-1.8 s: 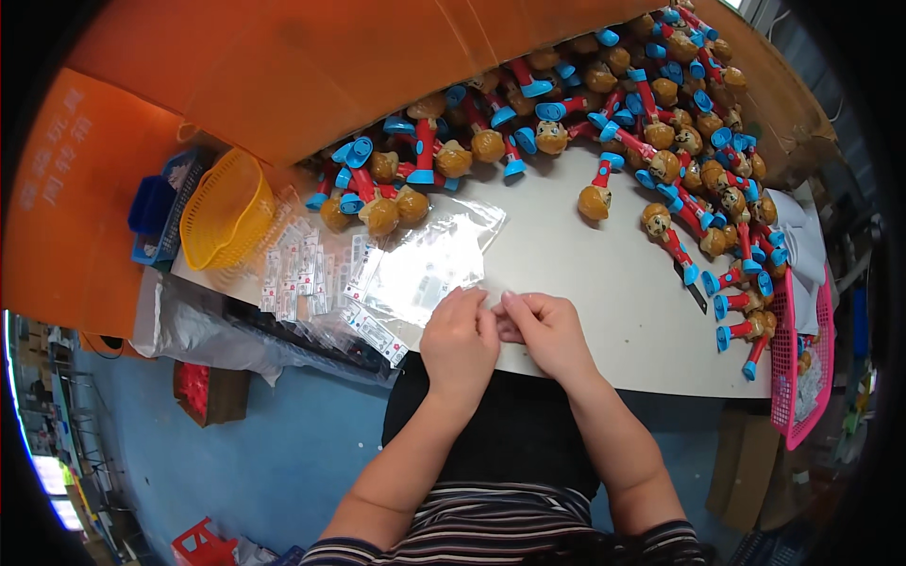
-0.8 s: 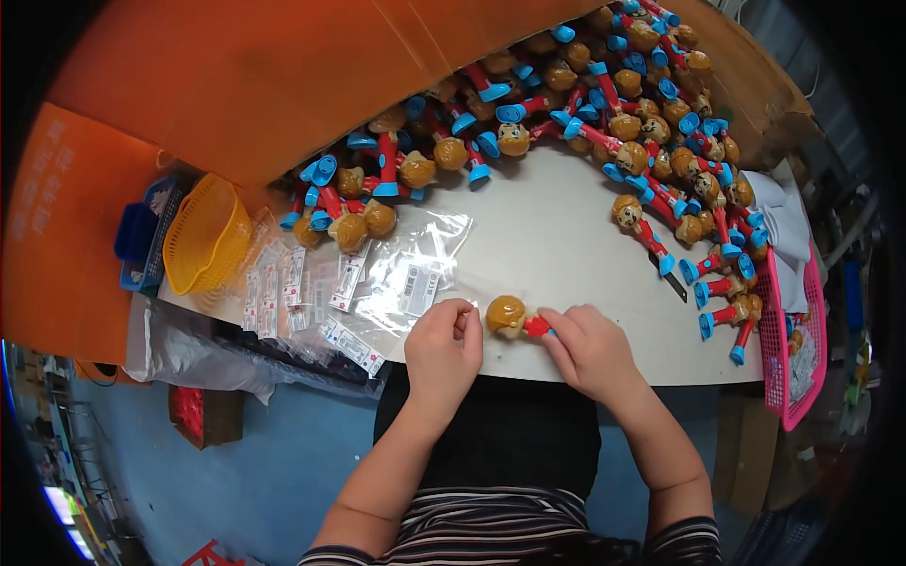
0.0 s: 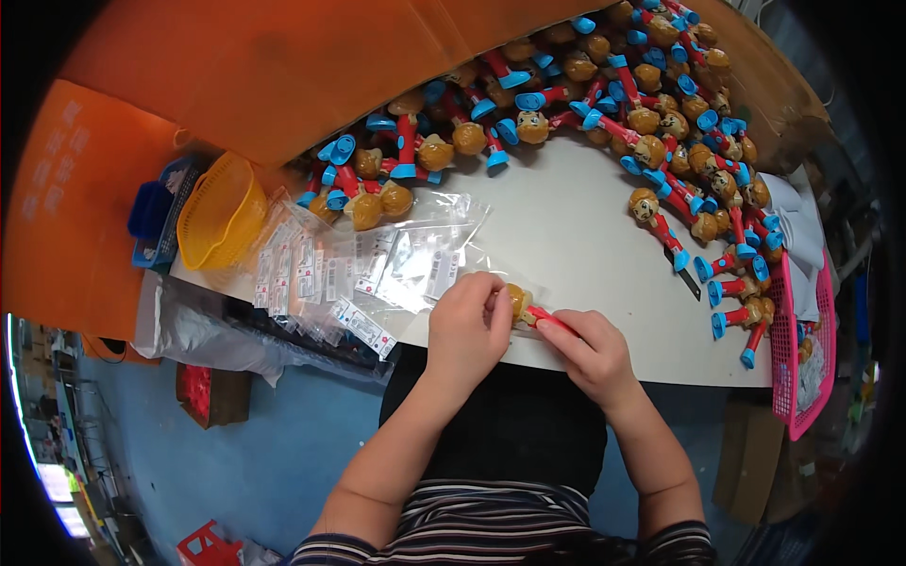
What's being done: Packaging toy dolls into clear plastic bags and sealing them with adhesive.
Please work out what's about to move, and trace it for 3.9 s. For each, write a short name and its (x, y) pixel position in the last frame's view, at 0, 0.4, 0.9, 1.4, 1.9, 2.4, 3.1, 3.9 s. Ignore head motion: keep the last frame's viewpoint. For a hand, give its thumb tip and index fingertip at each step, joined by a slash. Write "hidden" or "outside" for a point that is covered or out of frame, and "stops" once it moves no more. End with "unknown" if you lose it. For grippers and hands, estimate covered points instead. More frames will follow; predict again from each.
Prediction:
toy doll with brown head, red body and blue base: (532, 313) (554, 303) (562, 296) (530, 306) (527, 286) (510, 293) stops
clear plastic bag with barcode label: (432, 272) (468, 261) (505, 255) (499, 280) (528, 286) (512, 293) (508, 296) (505, 288)
left hand: (505, 294)/(500, 293) (534, 304)/(532, 296) (544, 320)/(545, 312) (552, 322)/(549, 315) (572, 358)/(572, 345) (562, 365)/(564, 352) (564, 365)/(568, 352) (506, 319)/(466, 277)
right hand: (556, 337)/(544, 319) (571, 336)/(559, 320) (579, 329)/(591, 324) (582, 353)/(590, 329) (573, 340)/(587, 295) (567, 351)/(577, 325) (553, 350)/(556, 326) (543, 348)/(551, 321)

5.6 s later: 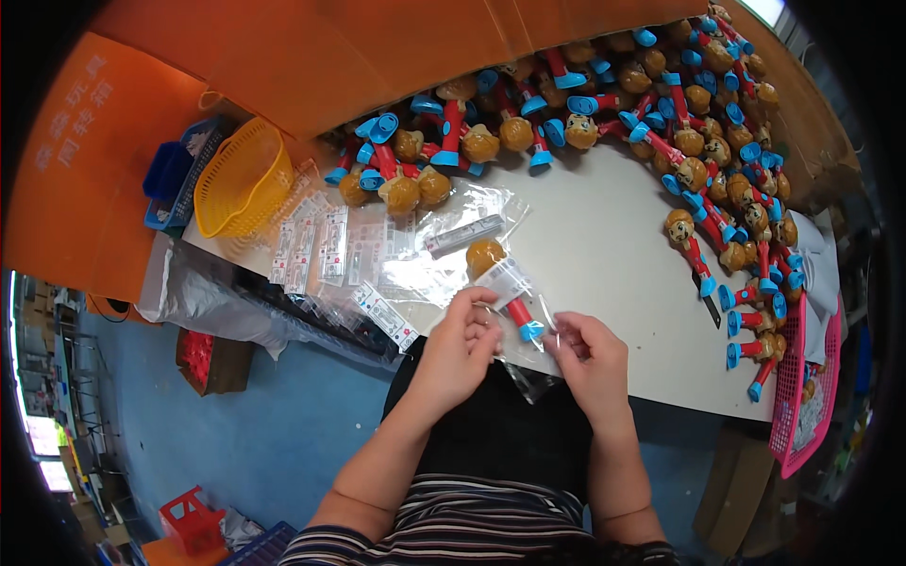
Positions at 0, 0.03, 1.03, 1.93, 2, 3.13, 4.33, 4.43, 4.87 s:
toy doll with brown head, red body and blue base: (504, 287) (500, 285) (491, 283) (512, 262) (510, 262) (506, 285) (518, 312) (517, 312) (509, 315)
clear plastic bag with barcode label: (501, 290) (498, 289) (491, 283) (511, 268) (509, 269) (505, 285) (517, 315) (516, 315) (506, 316)
left hand: (501, 333)/(495, 301) (495, 333)/(488, 302) (533, 380)/(534, 371) (204, 192)/(213, 200) (223, 179)/(227, 186) (475, 371)/(475, 362) (481, 363)/(470, 347) (490, 365)/(477, 349) (496, 428)/(491, 365)
right hand: (550, 341)/(565, 314) (551, 341)/(562, 317) (550, 353)/(550, 333) (561, 336)/(566, 331) (559, 336)/(564, 331) (554, 357)/(551, 349) (559, 405)/(561, 383) (559, 402)/(559, 389) (561, 385)/(558, 377)

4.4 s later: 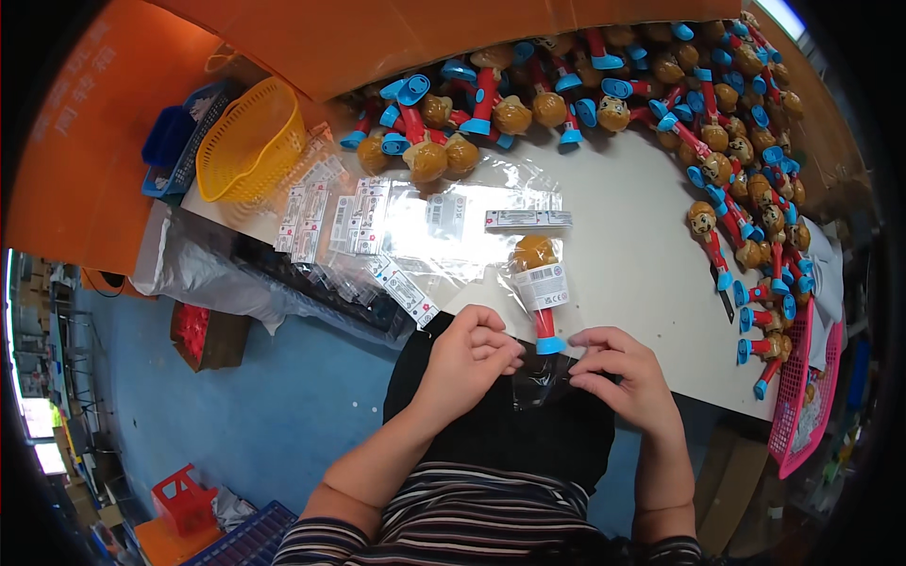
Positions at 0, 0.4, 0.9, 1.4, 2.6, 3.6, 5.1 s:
toy doll with brown head, red body and blue base: (541, 291) (532, 294) (539, 296) (542, 297) (555, 299) (554, 319) (497, 311)
clear plastic bag with barcode label: (539, 294) (530, 295) (536, 294) (539, 295) (549, 295) (546, 318) (497, 312)
left hand: (510, 345)/(496, 328) (514, 411)/(511, 345) (519, 368)/(513, 367) (517, 359)/(505, 340) (530, 338)/(513, 303) (521, 275)/(534, 262) (498, 298)/(489, 258)
right hand: (578, 387)/(580, 373) (582, 369)/(580, 361) (583, 359)/(582, 361) (585, 351)/(589, 344) (560, 357)/(586, 331) (581, 384)/(622, 330) (532, 375)/(547, 325)

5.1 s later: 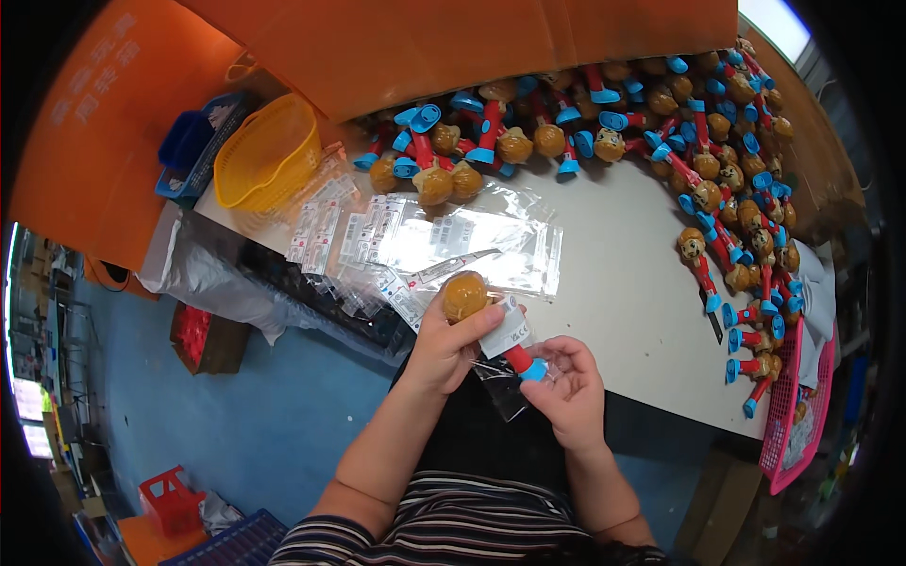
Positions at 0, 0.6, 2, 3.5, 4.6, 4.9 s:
clear plastic bag with barcode label: (474, 250) (474, 250) (474, 250) (474, 250) (455, 248) (456, 248)
left hand: (495, 314)/(488, 278) (423, 280)/(475, 268) (403, 279)/(478, 264) (300, 303)/(300, 306) (505, 302)/(500, 281) (515, 298)/(507, 266)
right hand: (525, 388)/(541, 342) (527, 372)/(541, 333) (507, 400)/(534, 360) (541, 387)/(539, 373) (531, 277)/(530, 266) (512, 277)/(520, 282)

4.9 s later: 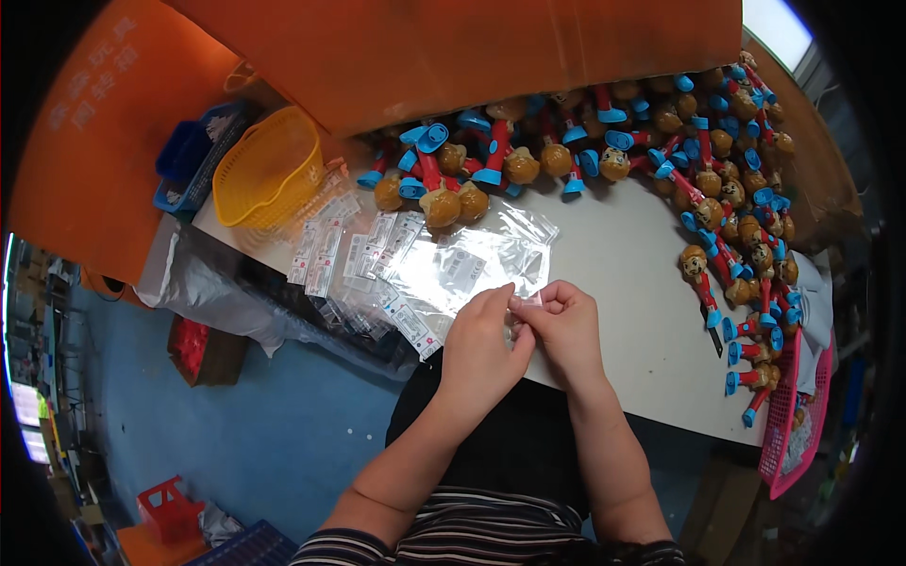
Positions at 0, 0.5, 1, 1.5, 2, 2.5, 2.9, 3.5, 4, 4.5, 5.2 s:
toy doll with brown head, red body and blue base: (433, 181) (433, 181) (439, 184) (577, 331) (558, 347) (601, 330) (567, 334) (573, 328) (565, 339) (544, 342) (531, 305)
clear plastic bag with barcode label: (462, 269) (435, 266) (449, 273) (467, 265) (466, 283) (478, 279) (475, 274) (490, 284) (494, 271) (489, 294) (527, 300)
left hand: (522, 320)/(514, 288) (489, 313)/(486, 299) (508, 326)/(507, 318) (523, 303)/(523, 299) (520, 314)/(520, 306) (525, 314)/(525, 305) (525, 319)/(523, 306) (549, 330)/(554, 322) (538, 320)/(539, 302) (550, 329)/(558, 315) (566, 377)/(579, 355)
right hand: (518, 298)/(527, 303) (514, 285)/(519, 271) (466, 186)/(442, 166) (578, 348)/(575, 334) (565, 349)/(560, 340) (616, 327)/(599, 325) (582, 346)/(581, 337) (575, 341)/(580, 330) (580, 387)/(596, 354) (568, 376)/(578, 353) (566, 353)/(586, 336)

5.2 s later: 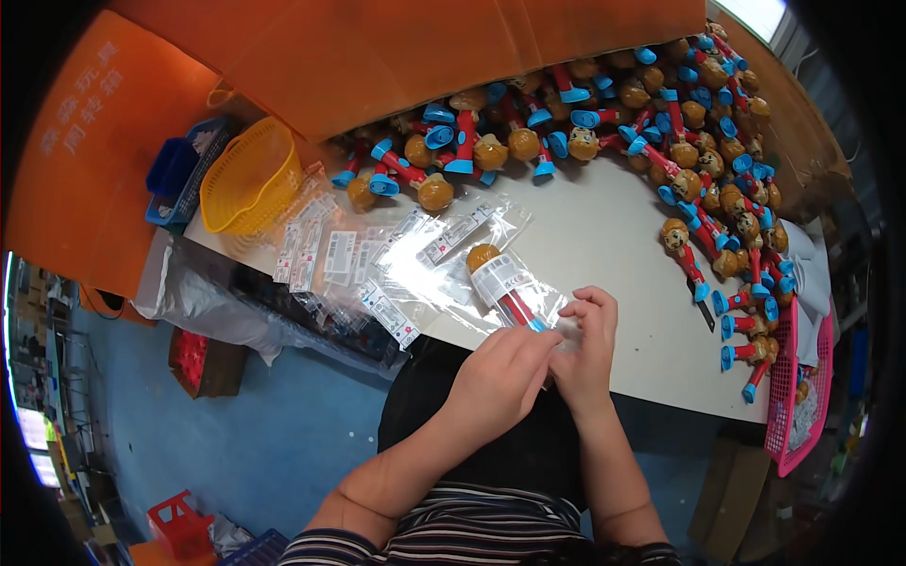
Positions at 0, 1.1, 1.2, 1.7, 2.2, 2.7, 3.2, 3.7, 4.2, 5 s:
toy doll with brown head, red body and blue base: (504, 289) (488, 289) (490, 289) (486, 287) (487, 285) (491, 288) (484, 283) (486, 286) (490, 284) (497, 293)
left hand: (545, 358)/(555, 334) (538, 382)/(541, 371) (537, 383)/(540, 371) (527, 376)/(529, 370) (523, 377)/(526, 369) (525, 376)/(528, 370) (440, 390)/(427, 393) (229, 170)/(226, 176) (417, 344)/(420, 312) (478, 381)/(480, 375)
right hand: (547, 336)/(565, 317) (556, 364)/(551, 339) (555, 364)/(550, 341) (547, 361)/(543, 345) (547, 358)/(548, 348) (542, 358)/(546, 353) (548, 348)/(560, 349) (550, 362)/(558, 360) (576, 360)/(575, 342) (557, 364)/(555, 363)

